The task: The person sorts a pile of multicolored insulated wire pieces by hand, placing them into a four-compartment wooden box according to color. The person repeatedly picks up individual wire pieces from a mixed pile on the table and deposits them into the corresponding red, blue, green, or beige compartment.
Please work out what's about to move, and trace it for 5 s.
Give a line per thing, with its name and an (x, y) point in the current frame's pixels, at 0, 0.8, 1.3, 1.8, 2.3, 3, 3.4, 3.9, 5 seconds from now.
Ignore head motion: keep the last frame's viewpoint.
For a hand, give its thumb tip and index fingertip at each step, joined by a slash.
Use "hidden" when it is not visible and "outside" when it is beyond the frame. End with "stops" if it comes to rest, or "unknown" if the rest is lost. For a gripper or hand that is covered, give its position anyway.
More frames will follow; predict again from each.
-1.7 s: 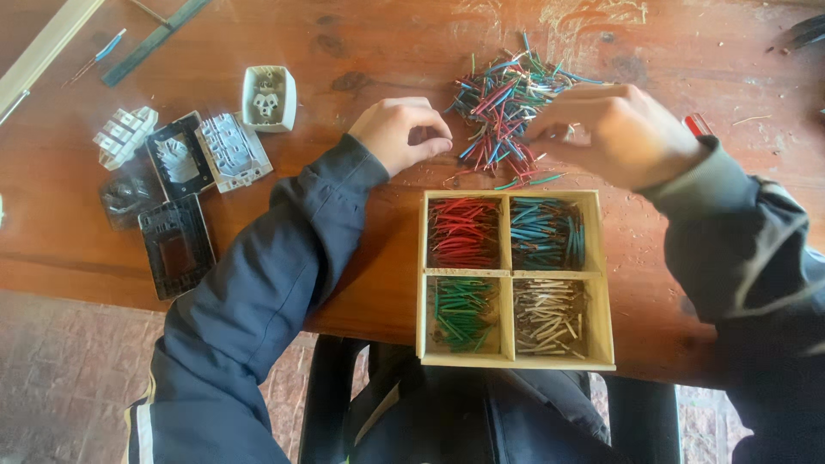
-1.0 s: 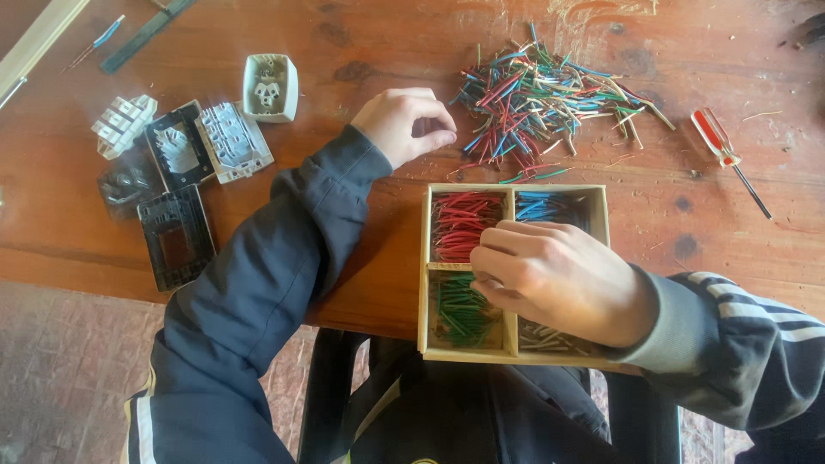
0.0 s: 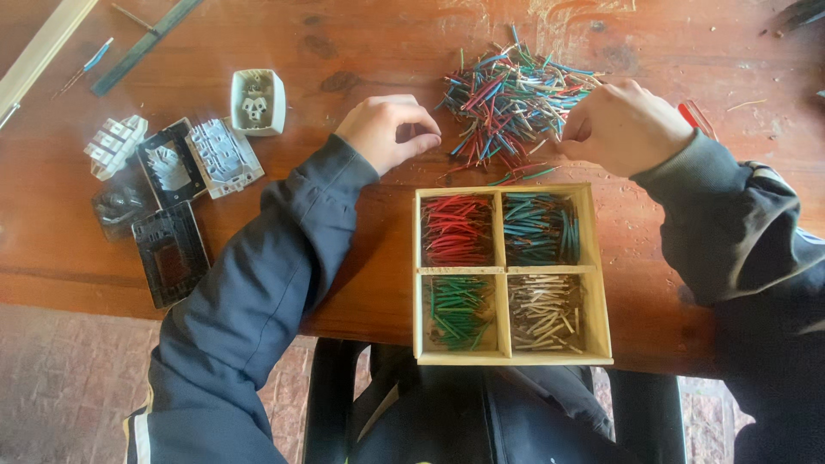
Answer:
right hand: (551, 142)/(571, 156) (613, 155)/(617, 168) (567, 280)/(591, 284) (646, 125)/(646, 137) (647, 144)/(657, 155) (647, 127)/(637, 138) (606, 284)/(578, 282) (564, 343)/(593, 344) (649, 128)/(658, 136)

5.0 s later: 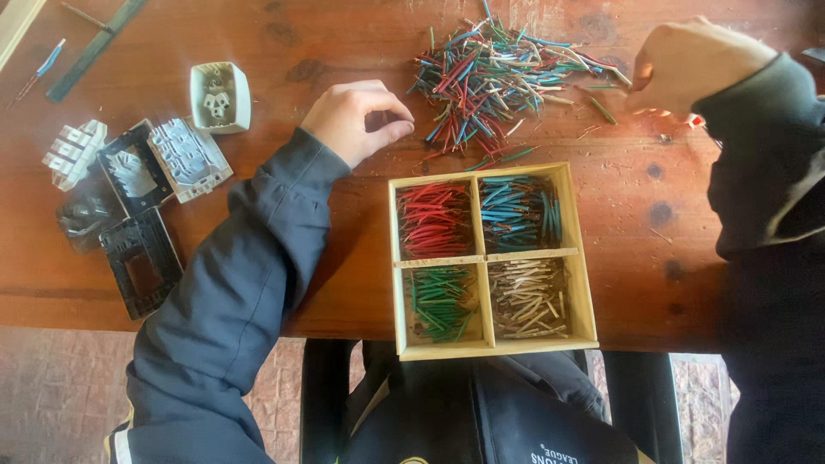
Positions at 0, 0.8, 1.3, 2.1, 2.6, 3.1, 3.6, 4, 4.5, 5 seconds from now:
green wire piece: (602, 110) (602, 110) (602, 110) (597, 113) (542, 169) (430, 283) hidden hidden hidden hidden
beige wire piece: (623, 79) (623, 79) (623, 79) (623, 79) (623, 79) (623, 79) (623, 79) (623, 79) (636, 65) (595, 154)
right hand: (635, 101)/(644, 109) (588, 225)/(591, 234) (548, 333)/(565, 326) (618, 111)/(624, 123) (562, 157)/(555, 151) (458, 281)/(458, 275) (558, 136)/(551, 128) (633, 78)/(633, 76) (628, 82)/(657, 73) (599, 131)/(585, 141)

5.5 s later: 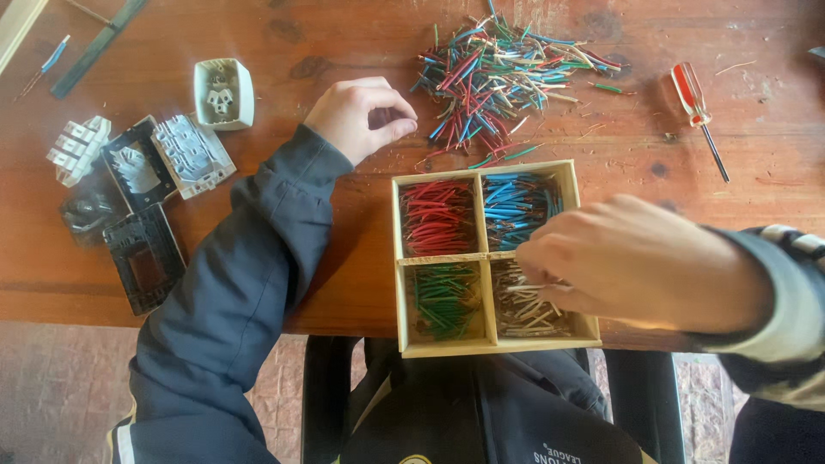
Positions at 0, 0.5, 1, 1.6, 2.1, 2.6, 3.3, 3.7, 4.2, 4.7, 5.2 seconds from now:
left hand: (413, 121)/(411, 123) (415, 122)/(411, 122) (416, 120)/(410, 120) (414, 121)/(410, 121) (413, 122)/(411, 122) (413, 120)/(409, 122) (414, 120)/(410, 119) (414, 120)/(408, 120) (413, 119)/(409, 121) (414, 121)/(410, 121) (413, 105)/(404, 104)
right hand: (553, 281)/(565, 286) (637, 54)/(643, 54) (626, 70)/(620, 70) (625, 65)/(634, 60) (587, 285)/(586, 281) (614, 202)/(618, 214) (622, 80)/(630, 91) (623, 78)/(633, 91) (497, 201)/(494, 196) (448, 283)/(459, 271) (546, 71)/(561, 91)

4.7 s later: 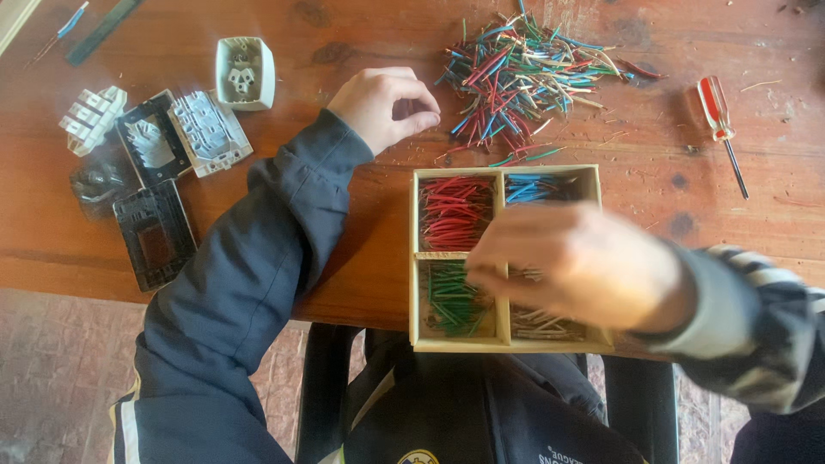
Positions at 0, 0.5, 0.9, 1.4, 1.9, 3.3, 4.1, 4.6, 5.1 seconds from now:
red wire piece: hidden hidden (487, 69) (467, 62) (462, 74) (462, 201) hidden hidden hidden
blue wire piece: hidden hidden hidden hidden hidden hidden (457, 121) (477, 121) (505, 170)
left hand: (436, 117)/(432, 117) (436, 101)/(427, 99) (477, 87)/(467, 76) (443, 61)/(441, 68) (427, 62)/(438, 65) (457, 197)/(441, 191) (448, 122)/(439, 128) (447, 125)/(444, 127) (511, 190)/(505, 188)
right hand: (470, 283)/(481, 272) (574, 76)/(587, 97) (578, 121)/(582, 130) (578, 119)/(586, 126) (579, 119)/(589, 129) (576, 125)/(575, 128) (573, 126)/(572, 130) (572, 125)/(574, 132) (572, 132)/(576, 129)

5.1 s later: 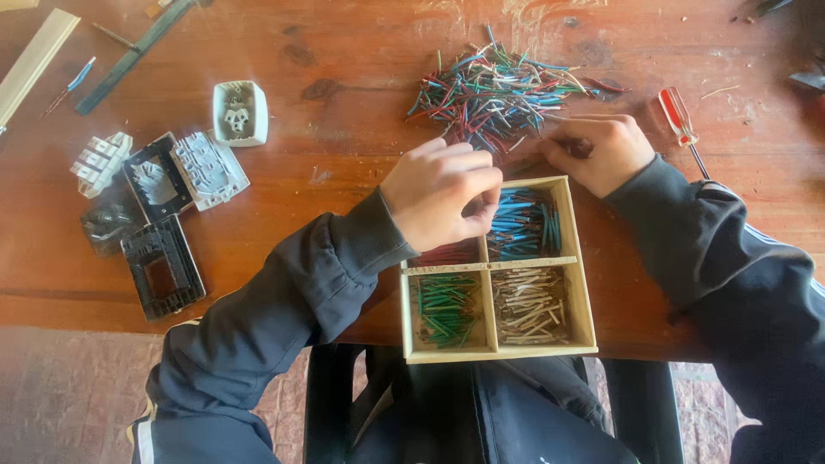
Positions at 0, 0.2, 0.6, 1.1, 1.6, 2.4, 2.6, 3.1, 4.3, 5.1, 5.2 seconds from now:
blue wire piece: (482, 186) (495, 207) hidden hidden hidden hidden hidden hidden hidden hidden hidden
red wire piece: hidden hidden hidden (440, 109) (426, 117) (428, 211) (440, 213) hidden hidden hidden hidden
left hand: (490, 205)/(484, 203) (500, 207)/(492, 207) (504, 207)/(482, 210) (420, 123)/(422, 104) (397, 123)/(414, 117) (416, 213)/(439, 193) (427, 214)/(430, 206) (450, 174)/(431, 179) (428, 248)/(417, 262) (408, 153)/(399, 162) (405, 112)/(395, 115)

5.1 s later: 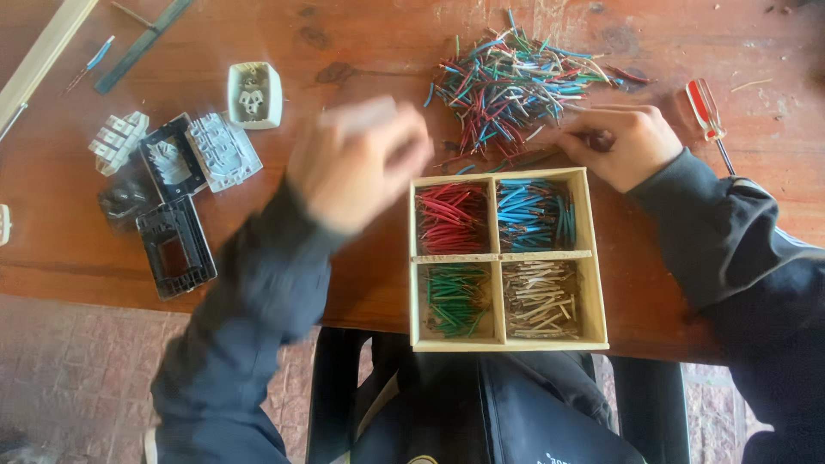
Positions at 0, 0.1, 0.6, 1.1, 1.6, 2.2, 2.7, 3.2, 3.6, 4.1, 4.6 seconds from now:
blue wire piece: (429, 94) (429, 94) (412, 91) hidden hidden hidden hidden hidden hidden hidden hidden
blue wire piece: hidden hidden hidden hidden hidden hidden (593, 95) (588, 155) (566, 194) hidden hidden
left hand: (423, 140)/(413, 149) (420, 99)/(410, 101) (397, 104)/(397, 109) (510, 183)/(497, 191) (512, 178)/(507, 183) (384, 56)/(372, 74) (377, 55)/(367, 73) (381, 62)/(371, 77) (382, 64)/(371, 79) (383, 66)/(372, 81) (388, 74)/(378, 86)
right hand: (559, 134)/(559, 140) (560, 135)/(561, 139) (564, 137)/(564, 140) (562, 138)/(565, 141) (565, 143)/(565, 134) (556, 121)/(569, 124) (616, 96)/(613, 102) (598, 142)/(595, 141) (568, 167)/(567, 169) (578, 188)/(579, 190) (611, 104)/(602, 113)

